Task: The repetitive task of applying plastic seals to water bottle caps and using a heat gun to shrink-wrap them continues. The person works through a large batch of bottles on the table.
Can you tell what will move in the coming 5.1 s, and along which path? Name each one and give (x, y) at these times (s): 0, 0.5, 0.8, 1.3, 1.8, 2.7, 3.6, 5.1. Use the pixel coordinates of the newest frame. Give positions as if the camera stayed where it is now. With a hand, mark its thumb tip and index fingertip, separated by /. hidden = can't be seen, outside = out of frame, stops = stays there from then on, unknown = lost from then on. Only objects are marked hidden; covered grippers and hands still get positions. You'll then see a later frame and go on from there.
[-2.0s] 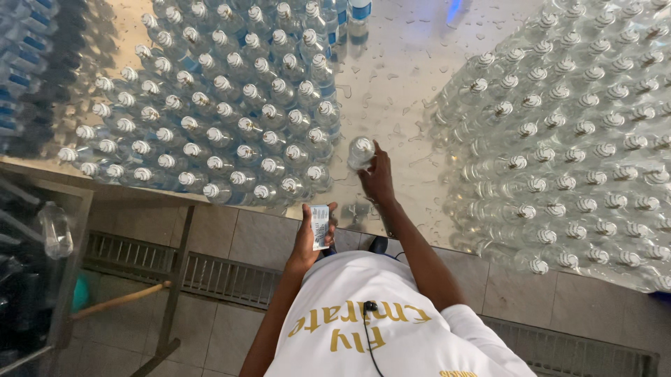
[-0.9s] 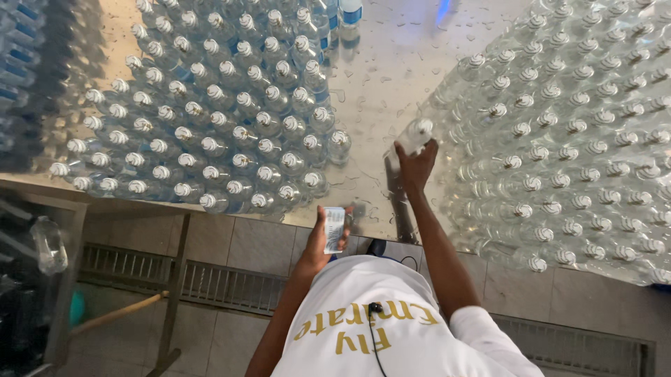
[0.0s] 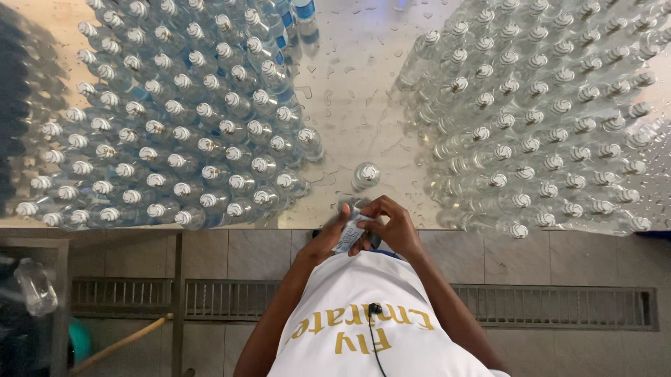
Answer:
stack of plastic sleeve labels: (349, 232) (343, 234) (336, 232) (335, 228) (321, 220) (340, 201) (345, 194) (317, 223)
blue and white plastic sleeve label: hidden hidden hidden hidden (346, 207) (369, 181) stops
left hand: (347, 199)/(378, 226) (336, 206)/(365, 230) (330, 204)/(357, 231) (326, 199)/(356, 228) (300, 199)/(342, 202) (319, 181)/(358, 177) (329, 177)/(364, 176) (299, 203)/(328, 203)
right hand: (359, 226)/(363, 212) (359, 218)/(358, 212) (349, 224)/(345, 210) (353, 216)/(351, 209) (353, 196)/(350, 191) (382, 169)/(382, 167) (382, 174)/(384, 164) (364, 194)/(368, 167)

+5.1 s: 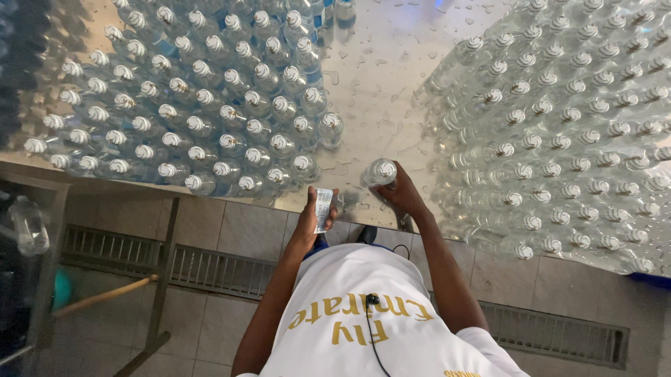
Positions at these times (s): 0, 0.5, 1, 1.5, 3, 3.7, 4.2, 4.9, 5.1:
clear water bottle: (380, 174) (373, 172) (326, 156) stops
stack of plastic sleeve labels: (323, 209) (321, 212) (320, 216) (331, 218) (348, 225) (339, 215) (339, 201) (365, 177) (367, 174)
blue and white plastic sleeve label: hidden hidden hidden hidden hidden (355, 199) (385, 156) (395, 162) (395, 161)
left hand: (309, 187)/(337, 191) (307, 189)/(335, 194) (308, 193)/(337, 199) (320, 195)/(347, 203) (348, 197)/(370, 229) (331, 186)/(363, 207) (325, 177)/(361, 183) (357, 153)/(386, 158) (363, 150)/(387, 179)
right hand: (375, 189)/(383, 162) (366, 187)/(376, 161) (342, 173)/(354, 147) (453, 142)/(481, 155) (359, 215)/(362, 200) (371, 193)/(366, 191) (410, 155)/(408, 153) (411, 172)/(413, 166) (410, 169)/(410, 160)

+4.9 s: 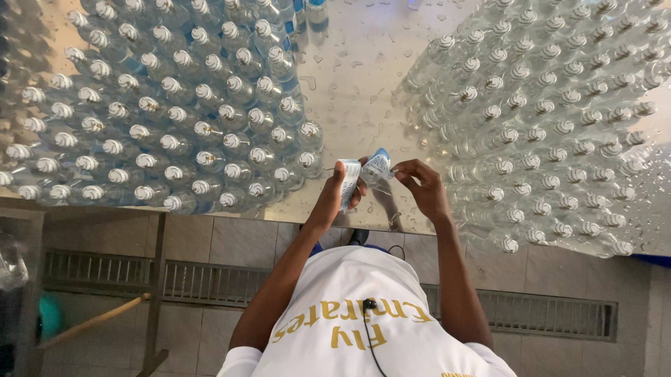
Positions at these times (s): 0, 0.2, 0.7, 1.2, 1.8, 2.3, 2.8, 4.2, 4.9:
clear water bottle: (372, 175) (372, 175) (372, 175) (372, 175) (369, 171) (365, 172) (365, 171) (299, 85) (299, 85)
clear water bottle: hidden hidden hidden hidden hidden hidden hidden (421, 125) (392, 140)
stack of plastic sleeve labels: (348, 183) (349, 181) (354, 178) (352, 178) (336, 195) (312, 214) (314, 215) (303, 227) (320, 219)
blue and white plastic sleeve label: (376, 165) (377, 165) (379, 163) (373, 166) (369, 171) (365, 174) (365, 174) hidden hidden
left hand: (337, 160)/(367, 162) (343, 158)/(369, 184) (351, 168)/(361, 191) (349, 167)/(360, 190) (331, 178)/(352, 206) (303, 198)/(328, 223) (307, 204)/(327, 206) (291, 211)/(316, 212) (301, 196)/(340, 200)
right hand: (394, 174)/(395, 168) (391, 172)/(392, 163) (379, 174)/(387, 153) (372, 178)/(372, 154) (357, 188)/(379, 142) (352, 184)/(371, 154) (351, 184)/(368, 165) (408, 129)/(443, 124) (368, 143)/(397, 143)

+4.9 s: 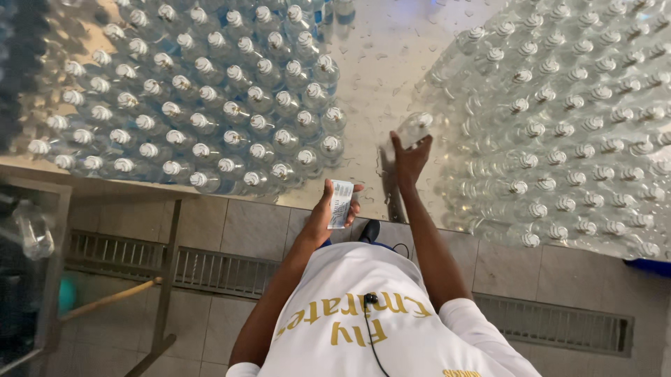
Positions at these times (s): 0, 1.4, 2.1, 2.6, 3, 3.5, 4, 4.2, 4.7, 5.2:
clear water bottle: (415, 130) (399, 151) (399, 151) (399, 151) (399, 151) (399, 151) (398, 150) (396, 150) stops
stack of plastic sleeve labels: (340, 204) (355, 208) (351, 192) (375, 155) (384, 155) (382, 157) (348, 179) (340, 190) (332, 200) (325, 199)
blue and white plastic sleeve label: hidden (368, 196) (398, 138) (412, 137) (415, 142) (404, 146) (398, 148) (397, 151) stops
left hand: (323, 179)/(360, 186) (345, 178)/(378, 208) (336, 168)/(372, 176) (364, 129)/(396, 134) (381, 132)/(404, 163) (378, 155)/(390, 153) (341, 168)/(361, 173) (333, 177)/(356, 189) (325, 188)/(345, 191) (317, 187)/(336, 190)
right hand: (391, 132)/(420, 133) (378, 192)/(378, 188) (419, 136)/(417, 131) (430, 147)/(434, 130) (423, 150)/(424, 141) (400, 156)/(424, 120) (385, 158)/(415, 119) (381, 161)/(424, 119) (375, 163)/(407, 130) (377, 163)/(411, 135)

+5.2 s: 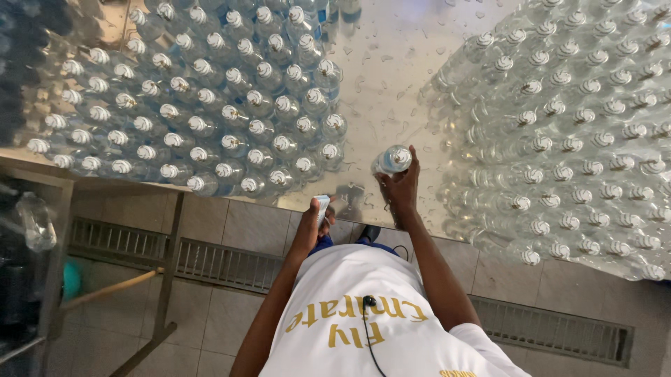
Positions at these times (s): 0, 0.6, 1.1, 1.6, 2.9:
clear water bottle: (391, 162) (347, 47) (330, 30) stops
clear water bottle: hidden hidden (455, 102) (429, 126) (397, 171)
stack of plastic sleeve labels: (322, 208) (296, 230) (302, 226) (337, 216) (367, 219)
blue and white plastic sleeve label: (391, 163) (347, 53) hidden hidden hidden
left hand: (313, 197)/(333, 199) (284, 215)/(316, 226) (291, 213)/(316, 211) (323, 195)/(356, 199) (364, 190)/(388, 223)
right hand: (375, 175)/(411, 147) (337, 75)/(355, 47) (448, 100)/(492, 102) (408, 126)/(450, 125) (391, 205)/(388, 197)

